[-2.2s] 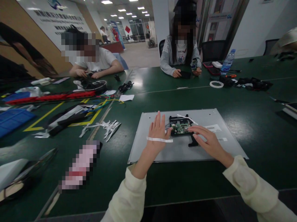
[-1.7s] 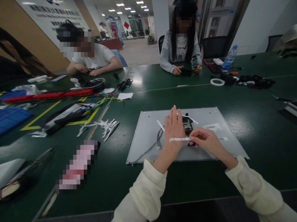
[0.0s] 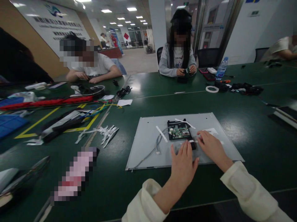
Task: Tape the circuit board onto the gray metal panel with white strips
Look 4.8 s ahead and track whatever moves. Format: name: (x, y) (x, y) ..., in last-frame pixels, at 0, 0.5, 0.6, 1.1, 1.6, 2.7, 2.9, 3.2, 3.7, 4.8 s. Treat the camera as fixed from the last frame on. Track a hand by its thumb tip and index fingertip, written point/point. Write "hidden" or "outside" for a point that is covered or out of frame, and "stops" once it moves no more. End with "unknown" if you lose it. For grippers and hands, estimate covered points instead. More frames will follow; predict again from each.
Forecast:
gray metal panel: (180, 139) (180, 139) (180, 139) (180, 139) (180, 139) (180, 139) (180, 139) (180, 139) (182, 139) (214, 124)
green circuit board on black bracket: (179, 132) (179, 132) (179, 132) (179, 132) (179, 132) (179, 132) (179, 132) (179, 132) (179, 133) (205, 115)
left hand: (197, 157)/(191, 143) (196, 160)/(191, 145) (196, 160)/(191, 145) (196, 161)/(191, 146) (192, 158)/(189, 145) (164, 136)/(162, 127) (163, 135)/(162, 126) (163, 137)/(161, 125) (159, 131)/(158, 122) (159, 131)/(159, 122)
right hand: (200, 139)/(197, 136) (202, 139)/(199, 139) (202, 139)/(199, 139) (200, 140)/(198, 139) (199, 138)/(195, 132) (184, 142)/(179, 130) (182, 151)/(174, 137) (183, 153)/(174, 137) (187, 169)/(176, 148) (195, 132)/(199, 123)

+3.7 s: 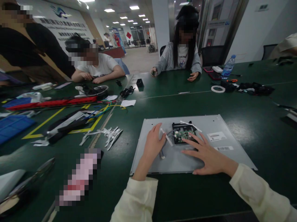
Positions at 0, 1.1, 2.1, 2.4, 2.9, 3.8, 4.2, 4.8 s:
gray metal panel: (187, 142) (221, 126) (245, 122) (247, 122) stops
green circuit board on black bracket: (184, 135) (212, 116) (242, 114) (244, 114) (245, 115) (245, 113) stops
left hand: (164, 133)/(163, 124) (164, 133)/(163, 124) (166, 136)/(166, 127) (167, 137)/(166, 128) (168, 138)/(168, 130) (171, 139)/(173, 133) stops
right hand: (195, 175)/(182, 152) (201, 135)/(205, 125) (222, 121)/(233, 117) (228, 120)/(237, 115) (258, 119)/(263, 117) (249, 117)/(249, 114) (246, 117)/(249, 113) (244, 116)/(249, 113)

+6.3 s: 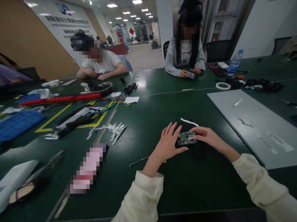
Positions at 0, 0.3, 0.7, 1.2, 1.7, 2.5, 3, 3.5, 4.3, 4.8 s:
white tape strip: (245, 122) (245, 122) (245, 122) (245, 122) (209, 116) (170, 149) (170, 148) (170, 148) stops
white tape strip: (238, 103) (238, 103) (238, 103) (238, 103) (238, 103) (238, 103) (238, 103) (237, 101) (170, 127) (170, 141)
right hand: (194, 138)/(189, 132) (196, 137)/(190, 133) (231, 113)/(226, 112) (249, 119)/(250, 123) (212, 123)/(207, 119) (178, 151)/(172, 150) (239, 97)/(239, 96) (236, 94)/(234, 96) (182, 130)/(177, 130) (174, 146)/(172, 146)

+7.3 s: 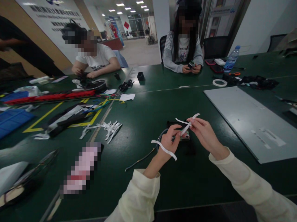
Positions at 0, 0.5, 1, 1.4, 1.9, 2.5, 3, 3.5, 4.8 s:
white tape strip: (189, 125) (190, 125) (187, 125) (185, 128) (184, 129) (186, 127) (168, 139) (167, 142) (170, 141)
left hand: (181, 134)/(181, 128) (183, 136)/(182, 133) (182, 135)/(182, 131) (181, 135)/(182, 133) (184, 138)/(184, 145) (177, 135)/(179, 134) (178, 139)/(177, 135) (181, 141)/(181, 137) (180, 145)/(179, 130)
right hand: (190, 121)/(187, 120) (191, 120)/(189, 119) (189, 122)/(187, 120) (188, 123)/(185, 121) (183, 129)/(180, 122) (185, 127)/(184, 127) (174, 143)/(170, 127) (172, 145)/(174, 124) (226, 115)/(233, 113)

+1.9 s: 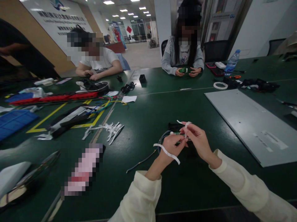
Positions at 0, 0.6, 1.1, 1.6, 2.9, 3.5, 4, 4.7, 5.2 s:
gray metal panel: (251, 120) (251, 120) (251, 120) (251, 120) (252, 122) (248, 127) (244, 127) (243, 127) (237, 127)
white tape strip: (168, 152) (168, 151) (170, 151) (171, 153) (168, 148) (168, 144) (168, 146) stops
white tape strip: (186, 131) (188, 128) (170, 141) (169, 143) (171, 142) stops
left hand: (186, 140)/(186, 146) (179, 137)/(181, 135) (180, 141)/(179, 137) (183, 143)/(183, 138) (182, 146)/(181, 131) (183, 147)/(180, 129) (184, 148)/(179, 130) (185, 149)/(177, 134) (184, 148)/(177, 136)
right hand: (185, 131)/(182, 123) (188, 129)/(186, 128) (176, 144)/(172, 128) (174, 146)/(176, 125) (228, 117)/(235, 115) (223, 123)/(229, 118) (223, 124)/(228, 120) (220, 127)/(225, 120) (216, 130)/(220, 123)

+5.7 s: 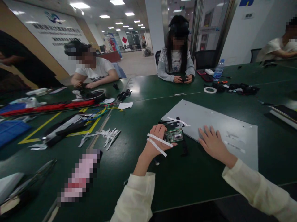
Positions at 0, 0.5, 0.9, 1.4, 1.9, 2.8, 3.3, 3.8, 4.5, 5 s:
gray metal panel: (211, 133) (193, 137) (185, 141) stops
green circuit board on black bracket: (174, 135) (174, 135) (178, 133) (183, 133) (184, 133) (184, 133) (184, 133) (184, 133) (186, 136) (185, 136)
white tape strip: (157, 147) (157, 148) (161, 144) (171, 141) (173, 142) (153, 172) (152, 175) (148, 177) (173, 143) (173, 143)
white tape strip: (160, 140) (160, 140) (164, 137) (173, 136) (176, 137) (154, 162) (153, 165) (149, 167) (177, 138) (176, 139)
left hand: (175, 144)/(168, 132) (177, 144)/(168, 132) (179, 141)/(171, 130) (186, 143)/(178, 131) (187, 142)/(181, 127) (164, 156)/(161, 148) (158, 158)/(160, 152) (155, 159)/(159, 154) (187, 139)/(187, 132) (186, 141)/(186, 133)
right hand: (201, 140)/(200, 130) (195, 157)/(188, 143) (193, 165)/(186, 152) (205, 154)/(199, 149) (206, 152)/(200, 146) (204, 158)/(196, 148) (204, 158)/(196, 149) (205, 158)/(197, 149) (203, 155)/(196, 145) (202, 163)/(196, 146)

